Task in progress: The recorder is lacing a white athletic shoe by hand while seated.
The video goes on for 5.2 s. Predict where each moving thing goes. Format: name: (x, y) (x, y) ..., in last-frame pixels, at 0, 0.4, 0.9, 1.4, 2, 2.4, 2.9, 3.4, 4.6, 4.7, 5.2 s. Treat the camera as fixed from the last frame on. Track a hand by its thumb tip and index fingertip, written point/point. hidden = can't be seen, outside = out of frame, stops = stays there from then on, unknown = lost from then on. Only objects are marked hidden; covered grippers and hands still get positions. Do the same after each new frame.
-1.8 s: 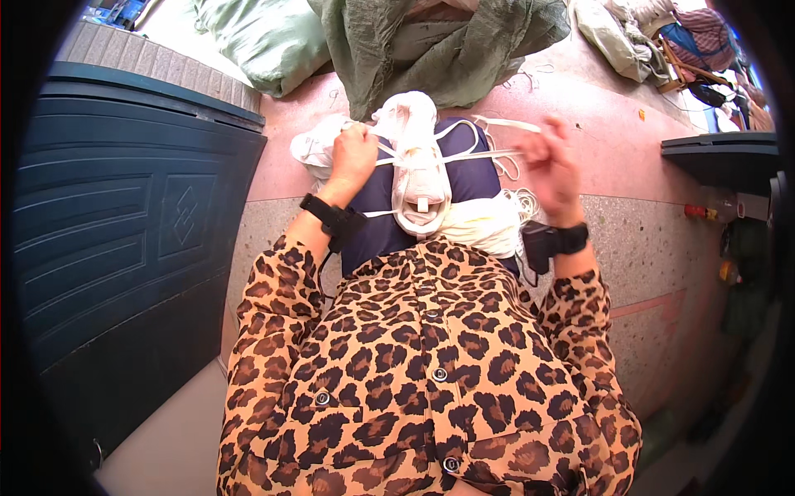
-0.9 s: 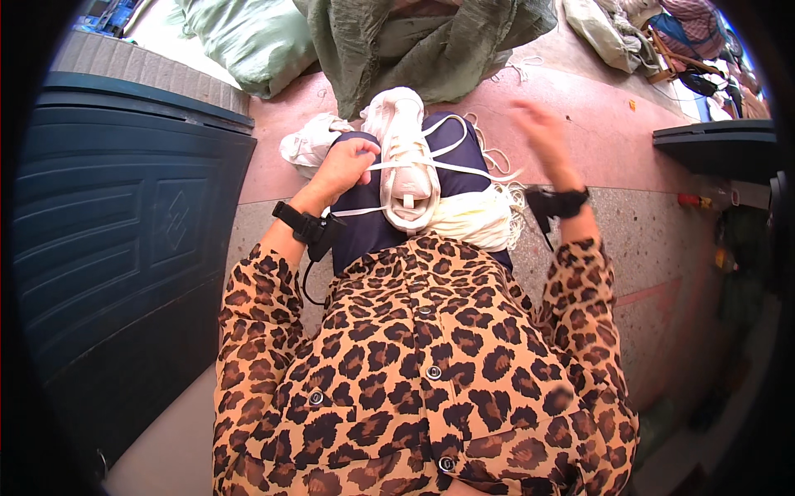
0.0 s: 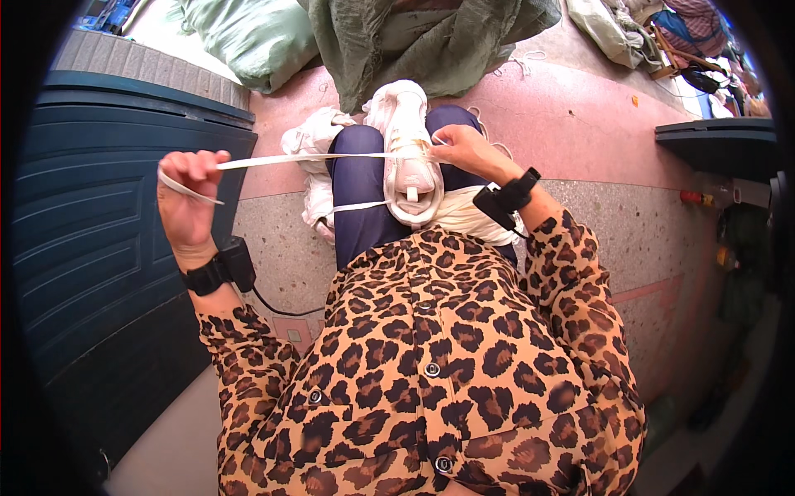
flat white shoelace: (360, 155) (385, 159) (406, 156) (406, 153) (412, 145) (428, 150) (417, 137) (469, 141) (382, 142) (383, 141) (414, 139)
left hand: (168, 168)/(185, 177) (254, 127)/(265, 122) (372, 164)/(375, 161) (381, 159)/(378, 159) (393, 172)/(386, 163) (423, 160)/(417, 149) (436, 110)/(429, 94) (452, 132)/(444, 119) (369, 126)/(368, 111) (367, 128)/(367, 116) (374, 141)/(375, 129)
right hand: (433, 145)/(441, 146) (446, 175)/(445, 178) (453, 161)/(452, 162) (441, 166)/(445, 165) (438, 170)/(450, 166) (447, 165)/(449, 162) (438, 161)/(440, 157) (622, 87)/(601, 75) (400, 165)/(401, 167) (400, 167)/(405, 168) (555, 34)/(552, 63)

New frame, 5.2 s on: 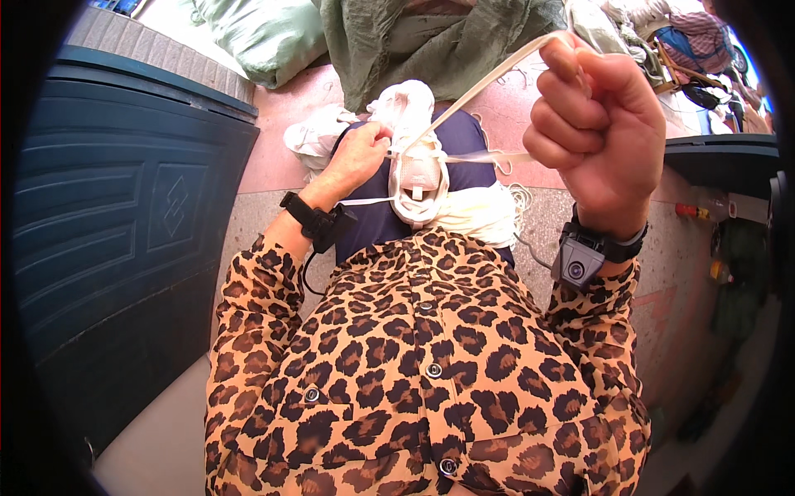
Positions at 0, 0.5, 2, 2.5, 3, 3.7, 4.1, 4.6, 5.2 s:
white and pink shoe upper: (416, 159) (418, 159) (415, 154) (415, 154) (413, 150) (423, 153) (419, 154) (365, 130) (401, 202)
flat white shoelace: (429, 139) (429, 136) (417, 149) (415, 153) (415, 146) (415, 158) (415, 158) (460, 151) hidden
strung bundle of shoe uppers: (317, 138) (317, 138) (317, 138) (317, 138) (317, 138) (317, 138) (319, 131) (306, 59) (384, 58)
left hand: (385, 139)/(386, 128) (378, 117)/(385, 134) (400, 168)/(393, 172) (389, 180)/(389, 175) (402, 174)/(406, 170) (328, 203)/(338, 226) (274, 159)/(273, 163) outside/(135, 6) unknown
right hand: (588, 49)/(584, 75) (590, 33)/(563, 20) (446, 176)/(445, 176) (458, 169)/(460, 167) (439, 172)/(437, 170) (438, 165)/(454, 138) (436, 175)/(445, 134) (385, 183)/(375, 167) (448, 44)/(444, 46)

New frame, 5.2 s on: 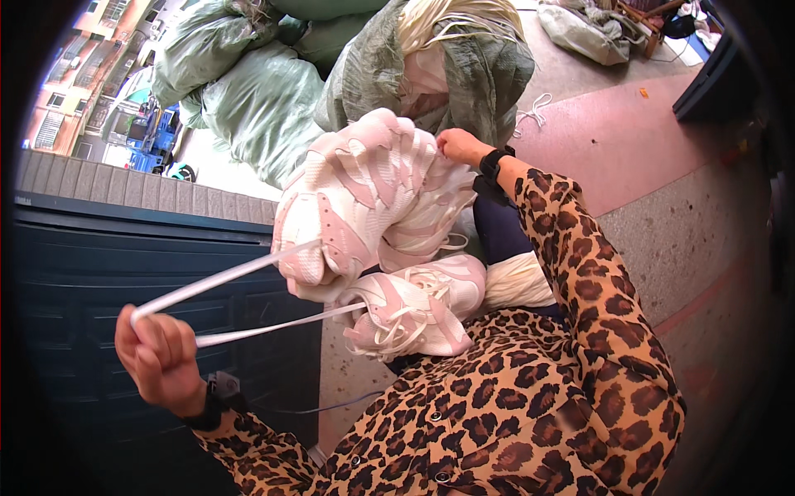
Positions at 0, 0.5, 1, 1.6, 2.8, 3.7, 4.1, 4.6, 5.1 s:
white and pink shoe upper: (412, 308) (422, 306) (424, 309) (350, 273) hidden hidden hidden hidden hidden
flat white shoelace: (410, 316) (462, 314) (435, 337) hidden hidden hidden hidden hidden hidden
strung bundle of shoe uppers: (373, 205) (380, 206) (380, 207) (337, 164) (349, 236) (346, 266) (344, 255) (332, 278) (372, 292)
white and pink shoe upper: hidden hidden hidden hidden hidden (396, 237) (401, 248) (415, 233) (460, 246)
left hand: (135, 348)/(144, 341) (158, 425)/(154, 394) (163, 450)/(168, 420) (128, 219)/(140, 244) (346, 257)/(306, 248) (293, 287)/(285, 287) (370, 269)/(371, 257) (334, 313)/(326, 318) (393, 308)/(388, 316)
right hand: (438, 143)/(438, 145) (459, 156)/(459, 168) (453, 148)/(455, 161) (352, 23)/(361, 28) (394, 291)/(402, 278) (418, 247)/(415, 234) (422, 277)/(416, 258) (451, 229)/(442, 216) (488, 232)/(481, 218)

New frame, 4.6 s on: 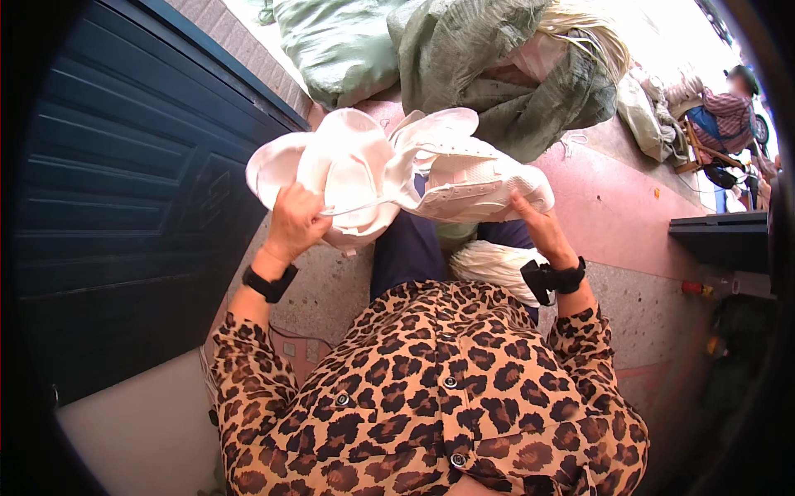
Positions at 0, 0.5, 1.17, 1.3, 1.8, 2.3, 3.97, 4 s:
strung bundle of shoe uppers: (360, 174) (380, 211) (424, 164) (424, 164) (424, 164) (424, 164) (421, 156) (422, 156)
white and pink shoe upper: (472, 177) (483, 212) (473, 198) (472, 192) (470, 196) (434, 195) (463, 178) (462, 178)
left hand: (323, 214)/(313, 215) (384, 238)/(371, 244) (446, 216)/(414, 171) (450, 209)/(411, 169) (454, 188)/(438, 144) (425, 132)/(432, 133) (418, 239)/(410, 242) (423, 226)/(419, 228)
right hand: (514, 195)/(505, 178) (519, 216)/(514, 200) (490, 177)/(483, 168) (494, 164)/(485, 159) (494, 176)/(482, 168) (437, 169)/(421, 172) (490, 201)/(487, 177) (490, 198)/(489, 174)

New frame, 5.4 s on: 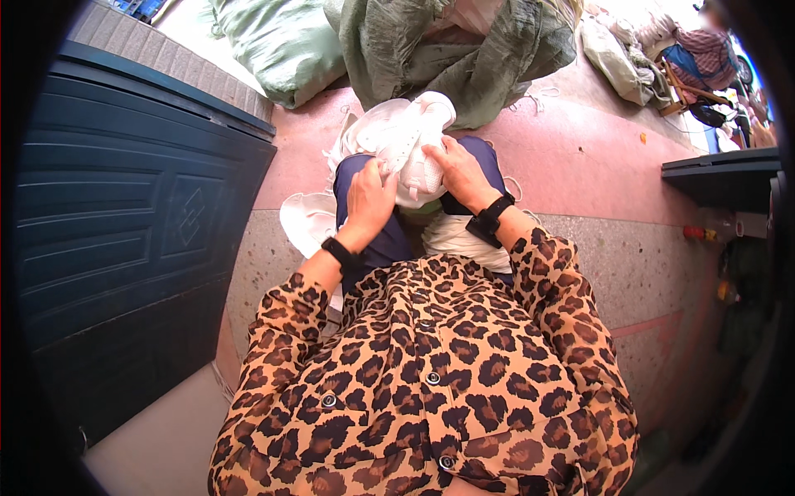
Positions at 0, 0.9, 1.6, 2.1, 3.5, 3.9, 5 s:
flat white shoelace: hidden hidden hidden hidden (473, 156) (501, 171) (516, 226)
left hand: (397, 173)/(381, 164) (409, 201)/(411, 170) (432, 205)/(432, 193) (412, 204)/(425, 186) (474, 192)/(474, 208) (464, 165)/(465, 165) (430, 287)/(437, 279)
right hand: (441, 164)/(427, 146) (445, 165)/(426, 144) (499, 212)/(502, 198) (473, 229)/(468, 220) (483, 128)/(459, 137) (568, 101)/(555, 81) (518, 268)/(517, 237)

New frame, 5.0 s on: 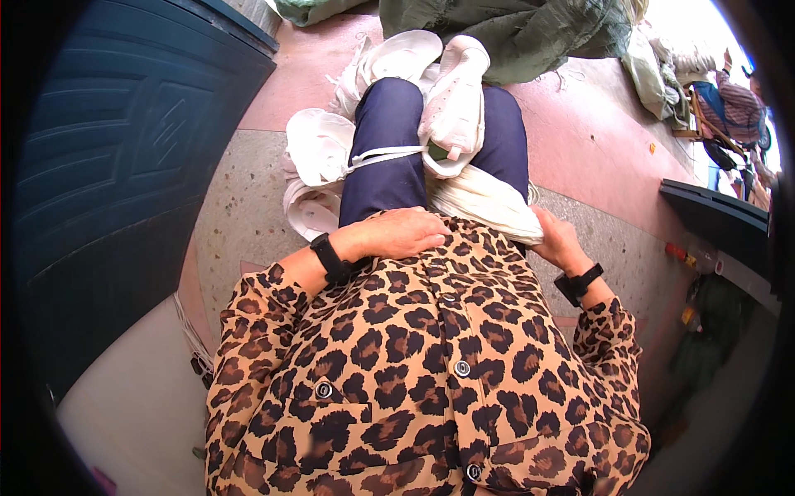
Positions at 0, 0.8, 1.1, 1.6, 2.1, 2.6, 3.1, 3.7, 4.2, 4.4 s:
flat white shoelace: (533, 195) (531, 134) (526, 110) (532, 117) (534, 119) (535, 120) (529, 118) (491, 88) (471, 91) (426, 57)
left hand: (440, 241)/(445, 233) (458, 97)/(443, 60) (464, 102)/(459, 85) (463, 94)/(448, 85) (461, 90)/(448, 85) (463, 88)/(450, 85) (449, 83)/(450, 77) (457, 85)/(457, 79) (450, 77)/(450, 75) (312, 10)/(314, 10)
right hand: (526, 238)/(532, 206) (541, 124)/(539, 123) (525, 121)/(516, 113) (486, 106)/(482, 108) (484, 95)/(481, 99) (473, 91)/(470, 97) (476, 87)/(472, 78) (472, 89)/(471, 76) (471, 99)/(473, 77) (487, 114)/(492, 95)

